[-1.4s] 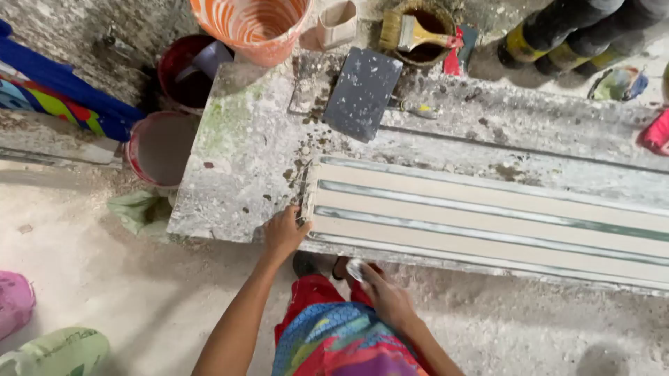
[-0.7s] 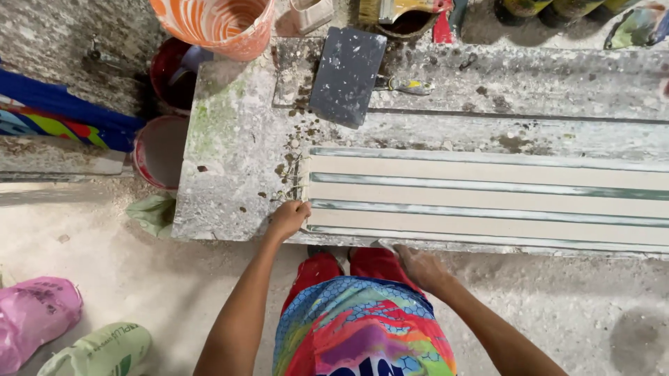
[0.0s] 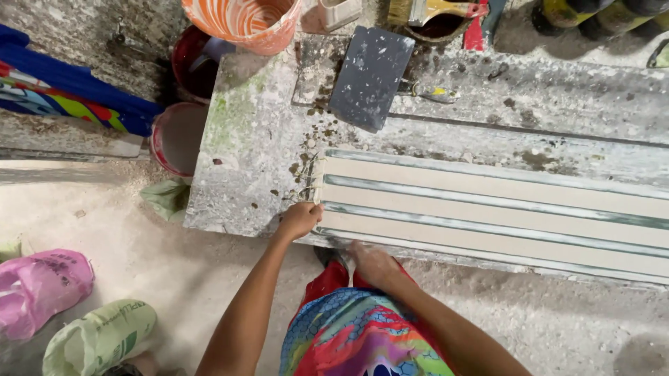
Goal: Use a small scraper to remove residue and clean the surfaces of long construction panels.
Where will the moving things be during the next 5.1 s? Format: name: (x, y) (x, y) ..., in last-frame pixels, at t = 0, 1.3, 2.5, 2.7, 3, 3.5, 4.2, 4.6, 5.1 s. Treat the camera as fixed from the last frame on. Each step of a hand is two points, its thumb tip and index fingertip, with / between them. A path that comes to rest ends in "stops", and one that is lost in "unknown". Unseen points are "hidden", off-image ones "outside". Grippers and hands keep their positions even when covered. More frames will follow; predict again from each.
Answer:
small metal scraper: (348, 249) (305, 235) (308, 227) (305, 232) (318, 239) (311, 223) (313, 216) (312, 211) (312, 203)
left hand: (321, 206)/(319, 223) (338, 216)/(328, 222) (334, 223)/(328, 226) (334, 220)/(324, 223) (298, 241)/(291, 242) (305, 250)/(300, 248) (305, 249)/(306, 247) (307, 205)/(303, 213) (342, 191)/(331, 193)
right hand: (358, 258)/(354, 247) (294, 250)/(303, 238) (300, 249)/(310, 228) (298, 256)/(305, 234) (308, 245)/(321, 235) (309, 242)/(311, 224) (308, 235)/(315, 217) (306, 231)/(312, 212) (302, 226)/(314, 206)

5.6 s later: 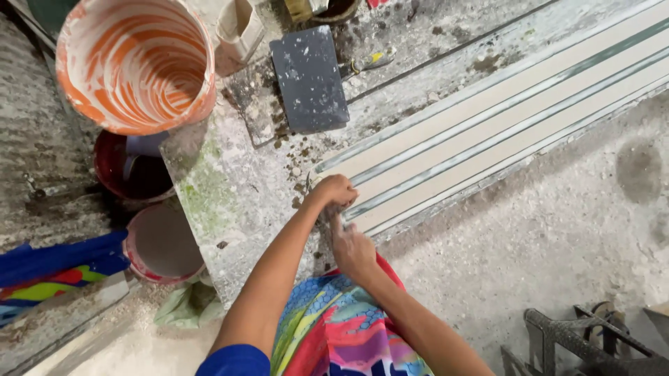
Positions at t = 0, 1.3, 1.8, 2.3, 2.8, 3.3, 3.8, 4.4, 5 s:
small metal scraper: (334, 215) (337, 226) (356, 208) (332, 200) (334, 207) (326, 200) (322, 199) (329, 202) (322, 192)
left hand: (353, 197)/(346, 204) (353, 199)/(346, 207) (328, 234)/(321, 242) (345, 245)/(337, 247) (322, 198)/(314, 201) (338, 173)/(330, 175) (337, 178)/(331, 183) (310, 188)/(309, 190) (302, 182)/(305, 195)
right hand: (339, 235)/(336, 212) (350, 252)/(340, 230) (355, 224)/(355, 208) (334, 215)/(333, 199) (339, 225)/(335, 206) (326, 218)/(326, 200) (325, 217)/(326, 200) (332, 220)/(330, 204) (331, 210)/(328, 191)

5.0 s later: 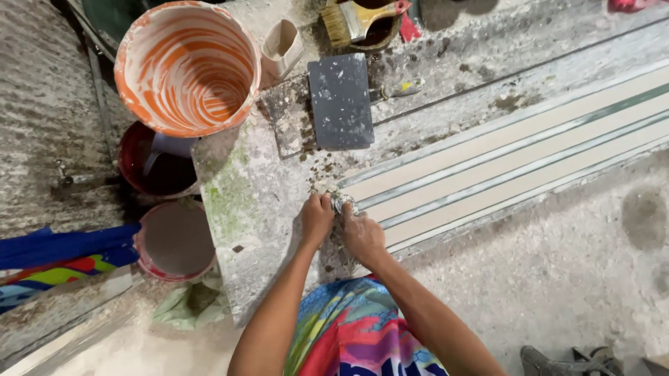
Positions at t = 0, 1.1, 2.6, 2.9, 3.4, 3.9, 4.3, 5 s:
small metal scraper: (344, 206) (343, 202) (333, 216) (338, 209) (338, 209) (339, 208) (352, 239) (358, 277)
left hand: (323, 194)/(325, 206) (357, 234)/(348, 225) (356, 192)/(355, 193) (354, 187)/(353, 190) (350, 186)/(350, 188) (349, 192)/(350, 189) (333, 216)/(332, 207) (353, 241)/(347, 246)
right hand: (352, 223)/(349, 205) (350, 220)/(346, 209) (331, 234)/(330, 219) (342, 231)/(339, 212) (338, 214)/(338, 207) (345, 234)/(343, 210) (357, 259)/(353, 240) (361, 296)/(359, 276)

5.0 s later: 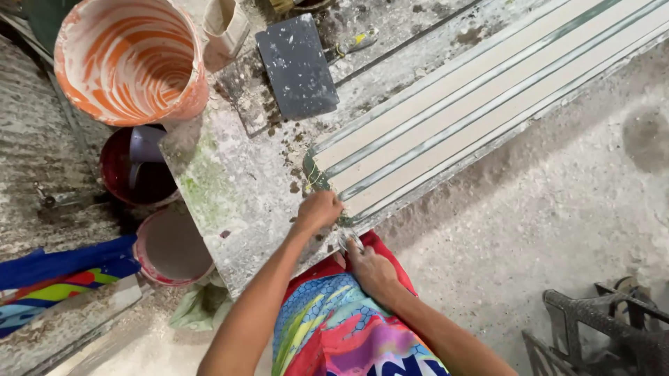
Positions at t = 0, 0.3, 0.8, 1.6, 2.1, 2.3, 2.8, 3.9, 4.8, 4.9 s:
small metal scraper: (349, 241) (329, 214) (302, 175) (316, 253) (302, 228) (356, 147) (367, 99) (325, 146) (372, 121) (379, 125)
left hand: (338, 207)/(333, 214) (354, 202)/(352, 206) (355, 200)/(353, 203) (289, 145)/(303, 141) (296, 156)/(301, 139) (301, 157)/(304, 148) (328, 147)/(319, 142) (308, 156)/(289, 134) (321, 160)/(313, 139) (314, 168)/(314, 162)
right hand: (354, 259)/(350, 240) (327, 241)/(320, 231) (324, 254)/(319, 239) (320, 274)/(320, 248) (319, 241)/(308, 225) (377, 156)/(357, 143) (394, 93)/(374, 87) (327, 147)/(331, 138) (395, 119)/(381, 116) (402, 125)/(388, 122)

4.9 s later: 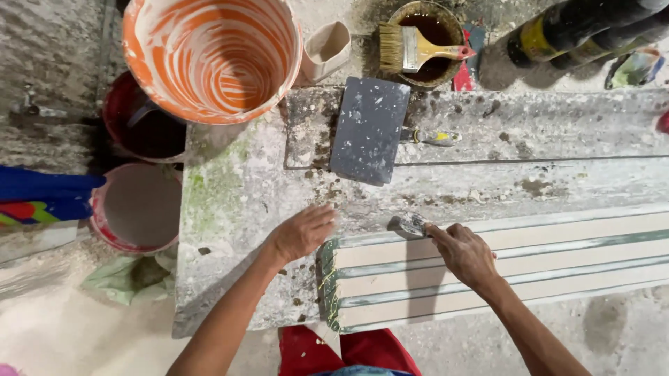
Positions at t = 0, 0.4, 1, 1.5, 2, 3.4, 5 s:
small metal scraper: (414, 226) (403, 251) (363, 350) outside outside (368, 371) (610, 306)
long green mold panel with white plaster strips: (502, 262) (502, 262) (502, 262) (502, 262) (532, 277) (505, 265) (524, 173)
left hand: (331, 233)/(333, 224) (281, 282)/(280, 250) (241, 308)/(251, 301) (205, 342)/(201, 319) (328, 283)/(319, 291) (311, 265)/(305, 274) (591, 275)/(595, 246)
right hand: (436, 239)/(425, 228) (417, 276)/(413, 257) outside/(369, 365) outside outside outside/(364, 364) (624, 311)/(595, 294)

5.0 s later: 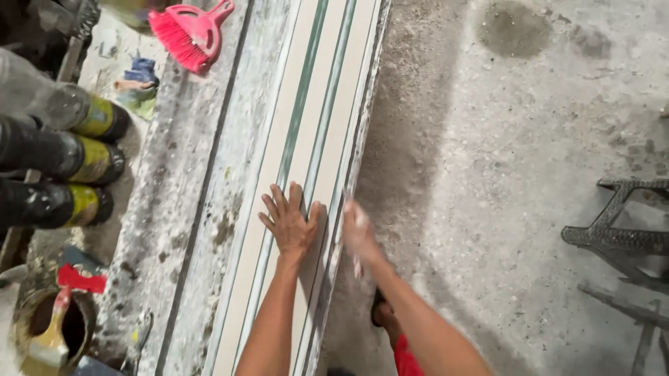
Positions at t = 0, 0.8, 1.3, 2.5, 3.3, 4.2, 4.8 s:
small metal scraper: (349, 204) outside outside outside outside outside outside
right hand: (347, 205)/(340, 205) outside outside outside outside outside outside

